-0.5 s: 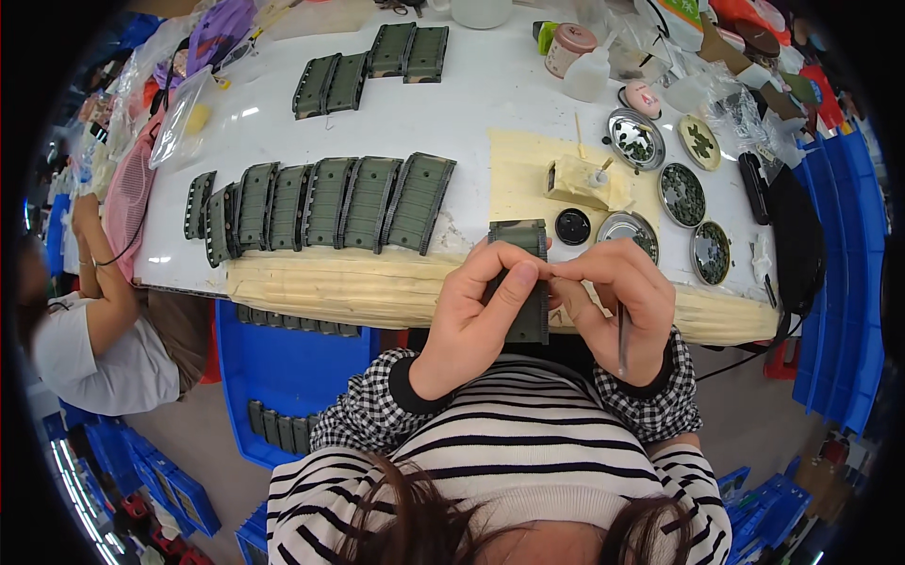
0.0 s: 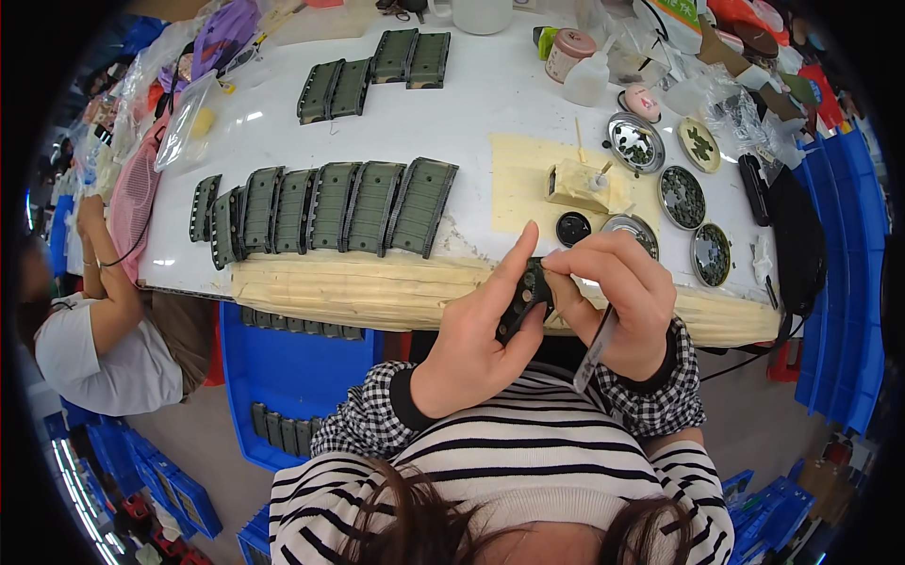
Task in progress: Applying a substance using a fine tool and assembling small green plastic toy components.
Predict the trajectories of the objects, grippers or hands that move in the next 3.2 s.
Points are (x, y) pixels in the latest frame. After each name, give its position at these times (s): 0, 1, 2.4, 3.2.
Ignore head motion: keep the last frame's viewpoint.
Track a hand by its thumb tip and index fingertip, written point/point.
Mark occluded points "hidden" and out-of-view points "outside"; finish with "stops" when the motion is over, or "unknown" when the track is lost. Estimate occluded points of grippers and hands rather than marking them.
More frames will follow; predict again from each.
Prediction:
green camouflage plastic toy component: (525, 298) (533, 296) (519, 319) (521, 268)
metal tweezers: (597, 345) (586, 360) (689, 286) (686, 242)
thin wooden applicator stick: (605, 168) (605, 168) (590, 246) (626, 184)
left hand: (528, 311)/(526, 222) (527, 318)/(536, 231) (510, 266)/(561, 244) (523, 291)/(525, 224)
right hand: (560, 279)/(562, 258) (562, 291)/(558, 268) (619, 240)/(609, 226) (650, 186)/(657, 182)

